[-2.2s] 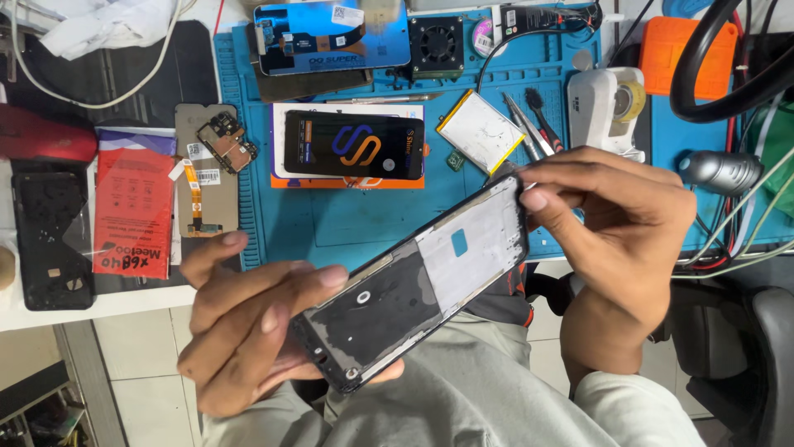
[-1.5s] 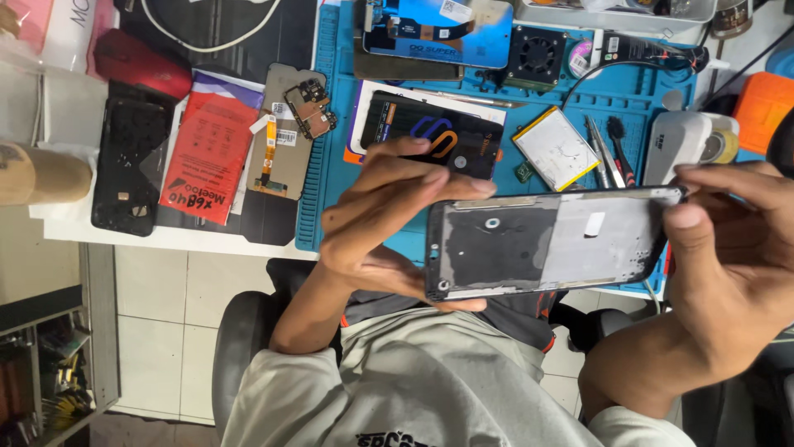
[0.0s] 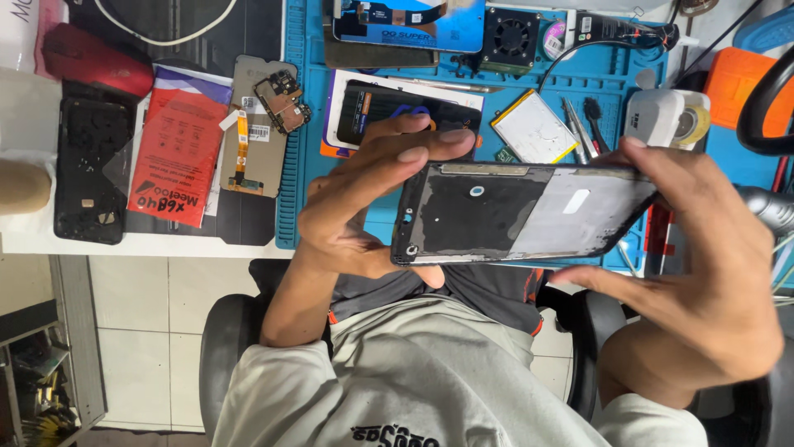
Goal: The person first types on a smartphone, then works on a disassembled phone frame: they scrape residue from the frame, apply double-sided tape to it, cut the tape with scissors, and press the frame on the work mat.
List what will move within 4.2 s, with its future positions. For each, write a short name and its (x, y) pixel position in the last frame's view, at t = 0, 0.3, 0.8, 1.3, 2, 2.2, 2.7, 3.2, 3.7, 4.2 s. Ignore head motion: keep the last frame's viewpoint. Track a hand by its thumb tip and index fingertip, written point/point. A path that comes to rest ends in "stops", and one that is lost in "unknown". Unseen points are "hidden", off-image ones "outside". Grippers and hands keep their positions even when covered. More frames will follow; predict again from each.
disassembled phone frame: (521, 214) (525, 199) (523, 213) (519, 211) (476, 167) (473, 168) (426, 170) (411, 137) (401, 137) (386, 157)
black and red cleaning brush: (597, 130) (597, 130) (597, 130) (597, 130) (597, 130) (597, 130) (597, 130) (593, 137) (556, 245) (484, 227)
left hand: (449, 290)/(429, 147) (427, 226)/(418, 124) (409, 217)/(407, 135) (423, 296)/(351, 109) (503, 168)/(370, 68) (492, 172)/(351, 77) (354, 197)/(437, 86) (315, 161)/(451, 93) (321, 165)/(422, 84) (300, 183)/(401, 104)
right hand: (570, 282)/(640, 152) (560, 252)/(640, 153) (551, 261)/(643, 169) (542, 262)/(643, 171) (490, 229)/(570, 162) (485, 225)/(561, 163) (434, 262)/(515, 172) (615, 177)/(613, 163) (523, 231)/(510, 210) (507, 227)/(474, 200)

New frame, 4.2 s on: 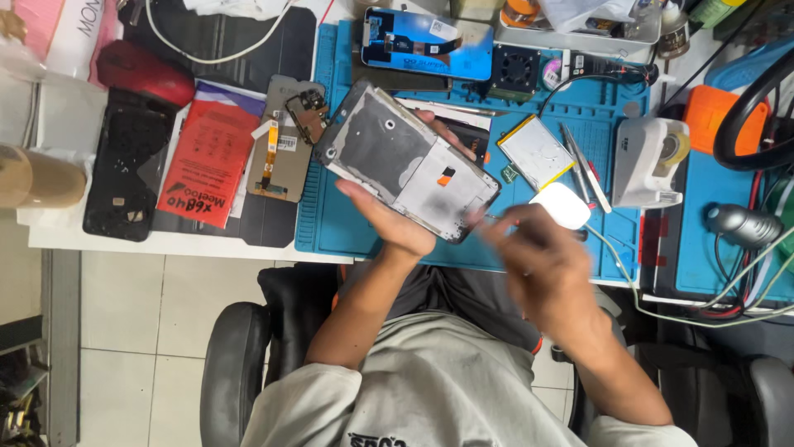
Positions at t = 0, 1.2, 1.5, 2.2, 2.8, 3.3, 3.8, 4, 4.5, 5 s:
disassembled phone frame: (407, 161) (482, 185) (493, 203) (496, 219) (490, 211) (506, 270) (504, 294) (508, 292) (494, 278) (417, 200)
black and red cleaning brush: (496, 226) (533, 246) (523, 232) (576, 141) (508, 159) (532, 110) (554, 86) (560, 89) (591, 37) (623, 114)
left hand: (328, 183)/(421, 116) (432, 137)/(518, 166) (439, 157)/(525, 179) (422, 180)/(529, 203) (427, 180)/(521, 210) (449, 199)/(554, 269) (447, 220)/(551, 270) (451, 222)/(554, 274) (425, 209)/(532, 250) (368, 151)/(417, 109)
right hand: (516, 230)/(488, 201) (562, 244)/(513, 233) (570, 227)/(563, 219) (571, 181)/(534, 157) (549, 197)/(506, 167) (537, 170)/(528, 155) (545, 186)/(529, 166) (538, 194)/(528, 170) (556, 154)/(550, 117) (623, 147)/(610, 139)

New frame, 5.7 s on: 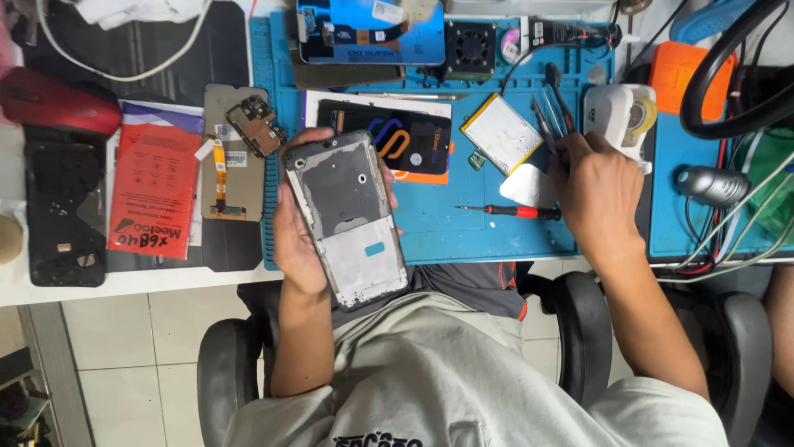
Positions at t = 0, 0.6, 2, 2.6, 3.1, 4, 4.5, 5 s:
disassembled phone frame: (345, 220) (339, 226) (443, 289) (453, 310) (453, 309) (450, 308) (454, 297) (459, 296)
red and black screwdriver: (515, 211) (515, 211) (499, 240) (519, 269) (521, 260) (517, 251) (502, 265) (512, 266)
left hand: (276, 184)/(329, 141) (276, 187)/(322, 143) (391, 244)/(446, 197) (401, 267)/(457, 216) (402, 258)/(462, 214) (402, 255)/(456, 215) (399, 256)/(441, 204) (399, 260)/(443, 207)
right hand: (556, 159)/(564, 153) (541, 197)/(532, 184) (478, 234)/(438, 210) (491, 250)/(460, 221) (493, 256)/(452, 223) (521, 263)/(447, 218) (473, 258)/(439, 221) (480, 258)/(453, 228)

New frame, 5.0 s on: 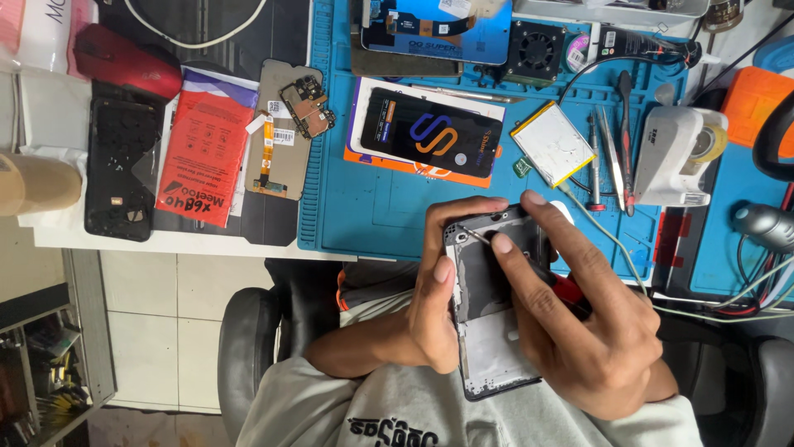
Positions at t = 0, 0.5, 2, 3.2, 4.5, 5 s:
disassembled phone frame: (496, 304) (504, 307) (472, 273) (421, 250) (451, 274) (454, 273)
red and black screwdriver: (558, 284) (565, 286) (528, 261) (475, 226) (510, 252) (513, 254)
left hand: (441, 261)/(489, 212) (454, 261)/(506, 209) (424, 233)/(470, 178) (363, 205)/(420, 154) (396, 228)/(452, 176) (397, 228)/(449, 179)
right hand: (522, 269)/(502, 236) (524, 270)/(501, 230) (484, 241)/(463, 206) (437, 221)/(400, 188) (467, 233)/(435, 199) (471, 240)/(445, 202)

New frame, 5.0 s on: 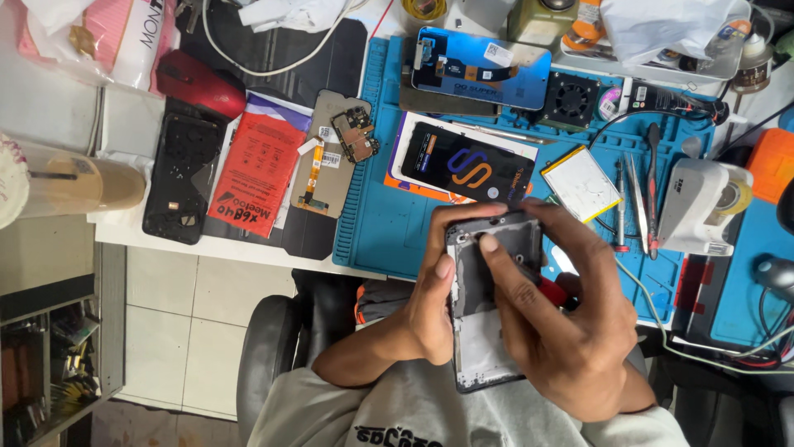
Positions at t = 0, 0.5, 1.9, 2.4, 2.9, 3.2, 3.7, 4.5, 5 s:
disassembled phone frame: (491, 302) (484, 294) (471, 280) (473, 280) (474, 245) (459, 258) (491, 297) (399, 243) (479, 266)
red and black screwdriver: (550, 289) (563, 286) (547, 264) (559, 277) (609, 271) (574, 272) (581, 249) (662, 277) (662, 277)
thin metal pry card: (562, 260) (562, 260) (562, 260) (562, 260) (562, 260) (562, 260) (571, 257) (581, 253) (583, 258)
left hand: (443, 256)/(489, 214) (430, 267)/(466, 209) (435, 310)/(441, 245) (458, 312)/(441, 266) (443, 272)/(423, 203) (453, 303)/(404, 220) (436, 346)/(402, 242) (350, 316)/(285, 210) (447, 331)/(367, 237)
right hand: (508, 272)/(489, 237) (532, 266)/(530, 236) (518, 265)/(519, 233) (515, 265)/(511, 230) (584, 255)/(593, 227) (561, 268)/(561, 249) (583, 266)/(567, 235) (602, 238)/(601, 237) (638, 197)/(645, 200)

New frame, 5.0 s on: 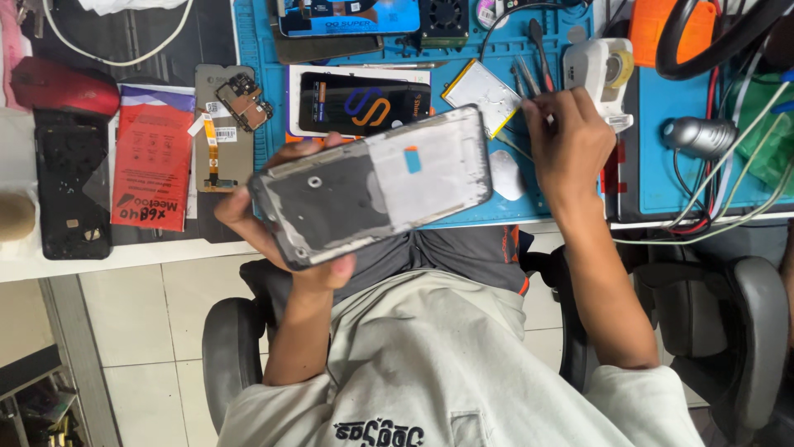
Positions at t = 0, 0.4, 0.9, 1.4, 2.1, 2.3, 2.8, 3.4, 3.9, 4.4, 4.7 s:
disassembled phone frame: (372, 186) (397, 198) (399, 181) (401, 174) (415, 180) (430, 173) (418, 168) (425, 176) (433, 183) (439, 183) (459, 206)
thin metal pry card: (505, 175) (510, 179) (517, 184) (523, 189) hidden hidden hidden (533, 132) stops
left hand: (357, 259)/(248, 184) (377, 273)/(274, 202) (378, 255)/(283, 180) (380, 244)/(287, 172) (397, 251)/(309, 186) (403, 245)/(322, 178) (419, 231)/(390, 165) (364, 222)/(351, 174) (378, 221)/(361, 149) (389, 219)/(373, 155) (394, 213)/(380, 167)
right hand: (535, 100)/(542, 101) (537, 95)/(542, 91) (520, 151)/(518, 134) (518, 190)/(511, 159) (497, 213)/(530, 99) (498, 194)/(532, 94) (480, 202)/(508, 88) (470, 213)/(475, 142) (483, 225)/(478, 144) (487, 218)/(487, 149) (517, 234)/(522, 158)

